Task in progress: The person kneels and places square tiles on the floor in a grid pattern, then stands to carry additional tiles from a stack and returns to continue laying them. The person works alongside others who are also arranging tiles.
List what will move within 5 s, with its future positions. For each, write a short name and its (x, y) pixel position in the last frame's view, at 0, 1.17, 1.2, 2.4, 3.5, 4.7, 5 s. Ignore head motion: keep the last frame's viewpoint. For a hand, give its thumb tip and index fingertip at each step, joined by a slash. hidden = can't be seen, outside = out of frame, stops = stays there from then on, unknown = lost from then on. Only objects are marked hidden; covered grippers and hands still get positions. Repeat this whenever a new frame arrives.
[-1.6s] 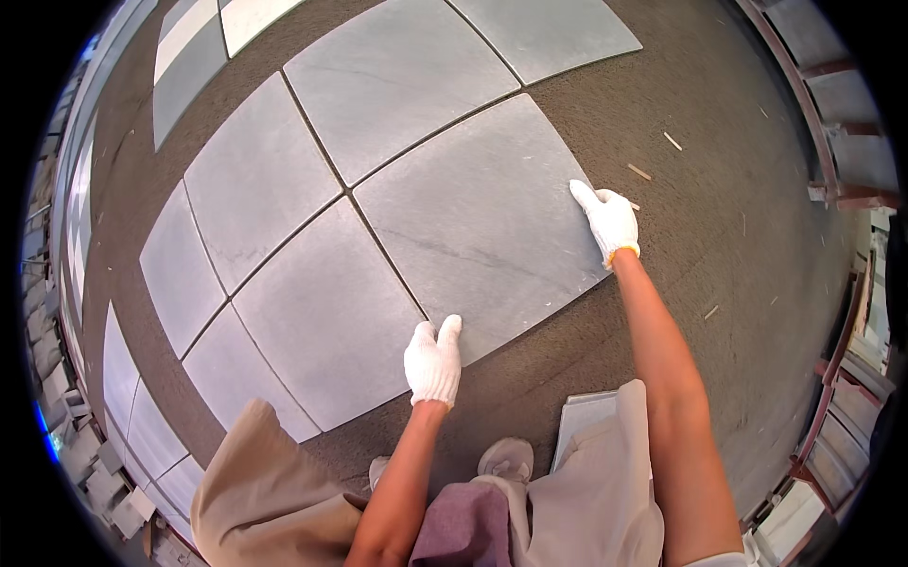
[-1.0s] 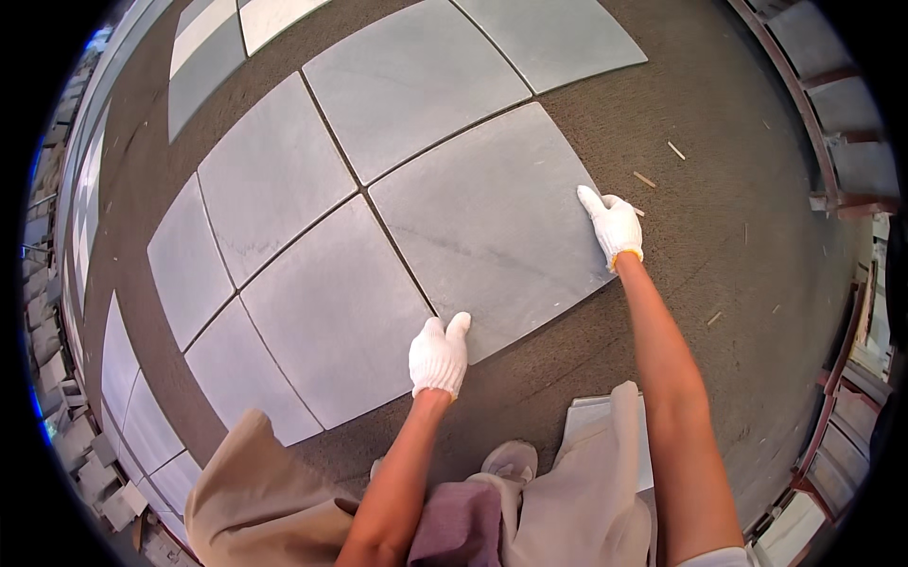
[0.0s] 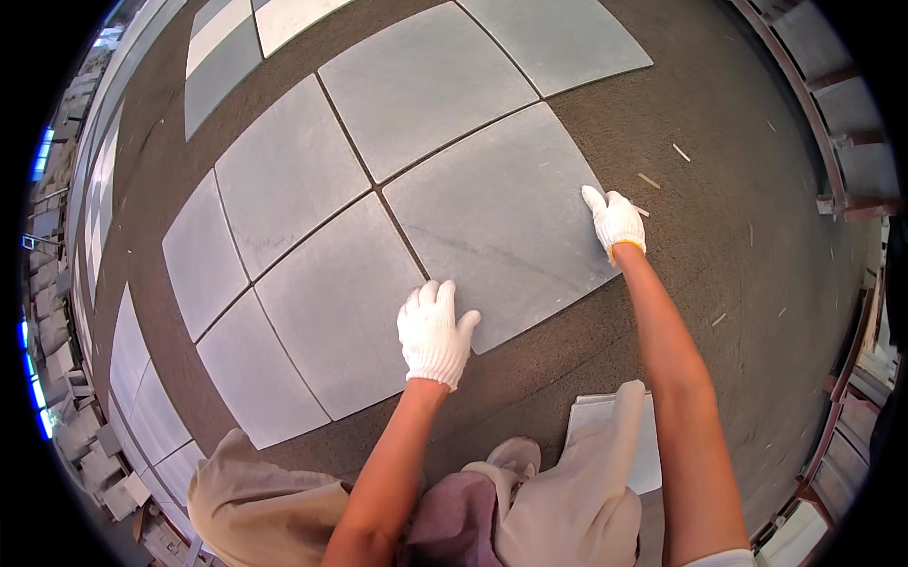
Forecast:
left hand: (475, 316)/(450, 292) (481, 358)/(471, 313) (481, 357)/(471, 313) (480, 327)/(461, 293) (472, 316)/(447, 278) stops
right hand: (587, 190)/(607, 199) (583, 280)/(602, 215) (583, 279)/(603, 215) (590, 266)/(620, 214) (591, 254)/(623, 218) (592, 234)/(623, 213) (591, 234)/(621, 213)

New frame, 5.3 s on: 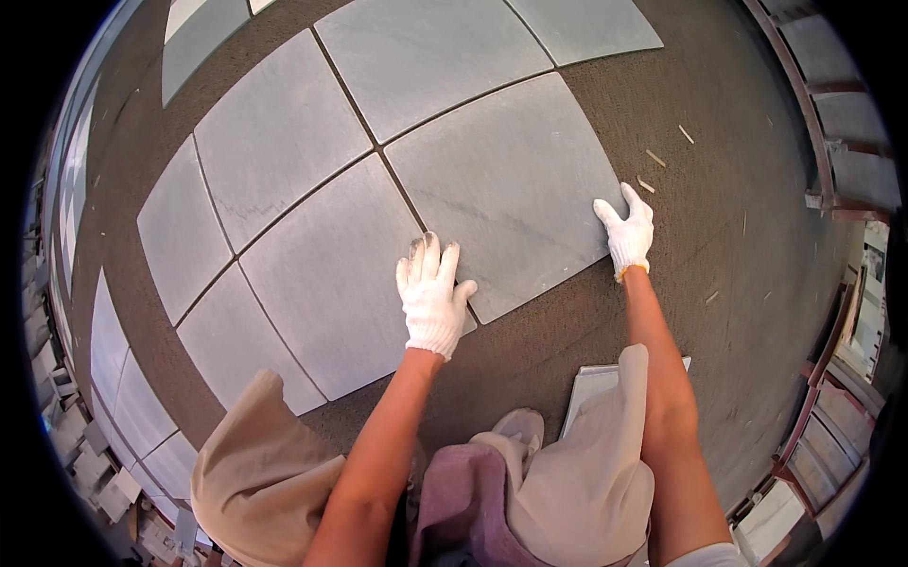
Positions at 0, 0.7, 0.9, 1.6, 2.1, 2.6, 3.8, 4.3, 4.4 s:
plain gray square tile: (600, 388) (600, 388) (600, 388) (600, 388) (600, 388) (600, 388) (639, 415) (663, 424) (670, 428)
left hand: (466, 286)/(453, 247) (438, 241)/(435, 225) (410, 189)/(396, 167) (403, 165)/(389, 146) (408, 167)/(394, 148) (434, 207)/(418, 178) (583, 390)/(582, 369) (614, 379)/(595, 357) (607, 383)/(594, 368)
right hand: (598, 206)/(627, 188) (600, 205)/(626, 188) (600, 206)/(626, 188) (601, 207)/(625, 191) (606, 208)/(628, 192) (600, 207)/(623, 189) (577, 444)/(573, 447) (599, 484)/(579, 466) (605, 491)/(592, 472)

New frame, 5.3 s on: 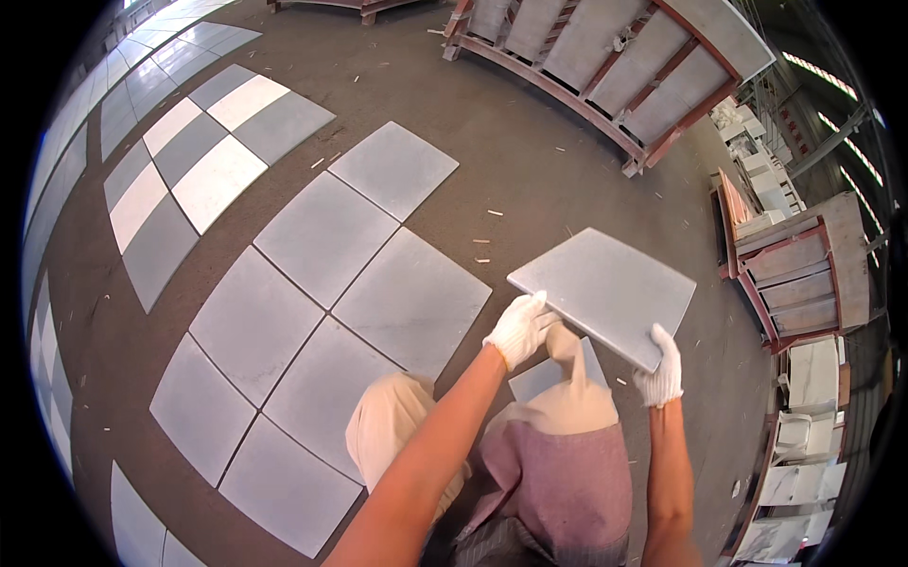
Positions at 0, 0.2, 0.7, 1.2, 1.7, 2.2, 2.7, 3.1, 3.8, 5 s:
plain gray square tile: (606, 291) (597, 263) (517, 187) (514, 186) (525, 190) (512, 202) (497, 207) (487, 196) stops
left hand: (540, 294)/(550, 294) (489, 277)/(510, 281) (453, 237)/(460, 238) (455, 246)/(451, 246) (454, 216)/(450, 221) (467, 255)/(465, 258) (458, 271)/(454, 270) (450, 268)/(446, 269) (447, 269)/(443, 278) (447, 255)/(438, 250)
right hand: (656, 327)/(648, 319) (651, 294)/(640, 288) (584, 222)/(569, 227) (561, 228)/(549, 229) (554, 250)/(540, 252) (523, 260)/(515, 258) (529, 256)/(522, 252) (516, 242)/(508, 238) (513, 240)/(505, 239) (511, 248)/(510, 255)

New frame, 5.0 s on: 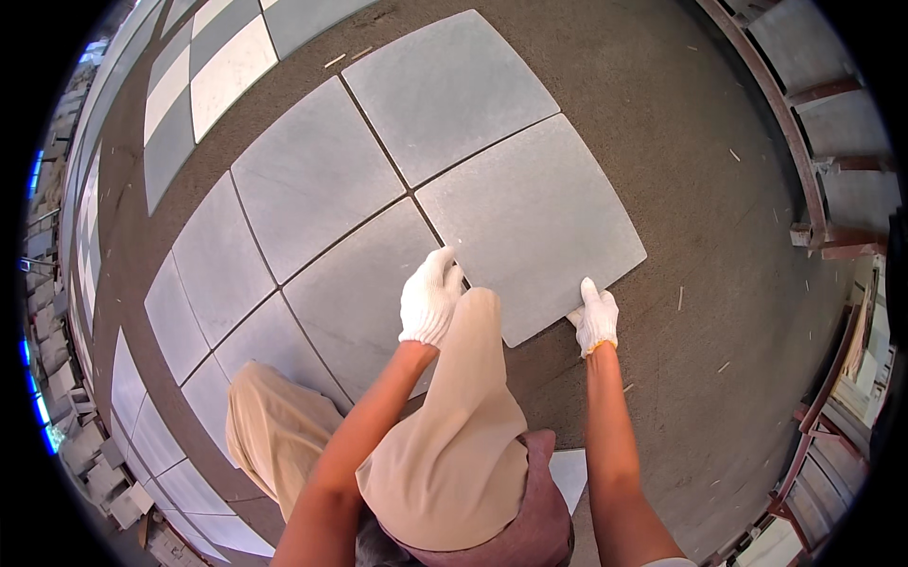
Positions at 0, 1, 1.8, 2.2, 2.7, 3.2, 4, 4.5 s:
plain gray square tile: (535, 225) (535, 227) (533, 227) (528, 224) (531, 223) (532, 222) (529, 220) (517, 225)
left hand: (459, 274)/(452, 256) (441, 280)/(447, 242) (443, 278)/(447, 242) (445, 268)/(444, 237) (439, 220)/(418, 190) (440, 220)/(420, 189) (422, 284)/(414, 254) (443, 320)/(441, 285)
right hand: (586, 279)/(583, 282) (581, 280)/(581, 296) (577, 285)/(581, 302) (601, 261)/(615, 253) (608, 249)/(633, 228) (609, 249)/(634, 229) (609, 248)/(634, 228) (551, 305)/(589, 285)

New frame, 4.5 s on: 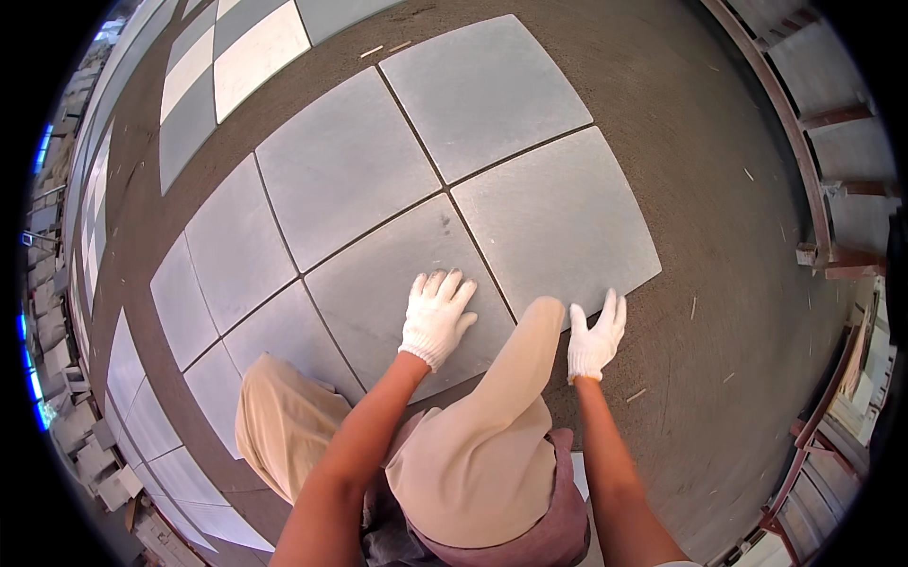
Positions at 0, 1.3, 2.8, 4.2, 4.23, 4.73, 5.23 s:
left hand: (470, 317)/(472, 283) (421, 361)/(397, 331) (416, 329)/(416, 313) (285, 380)/(272, 365) (286, 380)/(272, 364) (268, 378)/(263, 364) (460, 450)/(476, 433)
right hand: (574, 309)/(611, 291) (553, 177)/(574, 147) (478, 268)/(488, 232) (489, 555)/(521, 547) (483, 552)/(515, 544) (514, 510)/(551, 510) (558, 498)/(589, 497)

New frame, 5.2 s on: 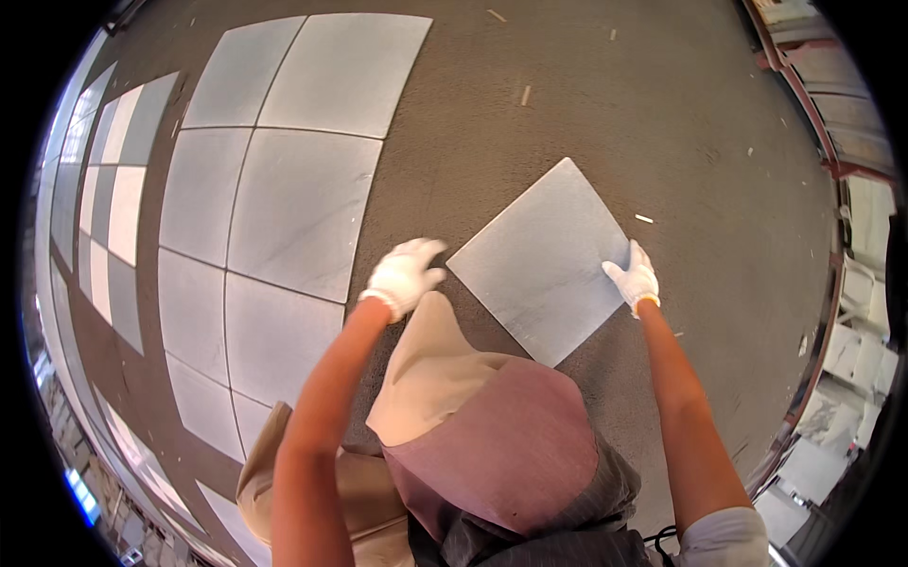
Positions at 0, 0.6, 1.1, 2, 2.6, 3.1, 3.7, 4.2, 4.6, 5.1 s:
gray square tile with dark streaks: (546, 261) (546, 261) (553, 267) (583, 280) (567, 221) (560, 271) (584, 282) (539, 302) (343, 463) outside
left hand: (437, 278)/(436, 251) (463, 276)/(469, 253) (483, 267)/(475, 235) (539, 288)/(508, 286) (529, 208)/(495, 205) (572, 305)/(572, 274) (525, 369)/(496, 328) outside outside unknown
right hand: (607, 265)/(637, 242) (558, 202)/(571, 177) (572, 346)/(595, 328) (605, 311)/(591, 320) (601, 191)/(598, 137) (629, 253)/(608, 236) (656, 293)/(627, 276) (539, 366)/(546, 326) outside/(281, 553) unknown

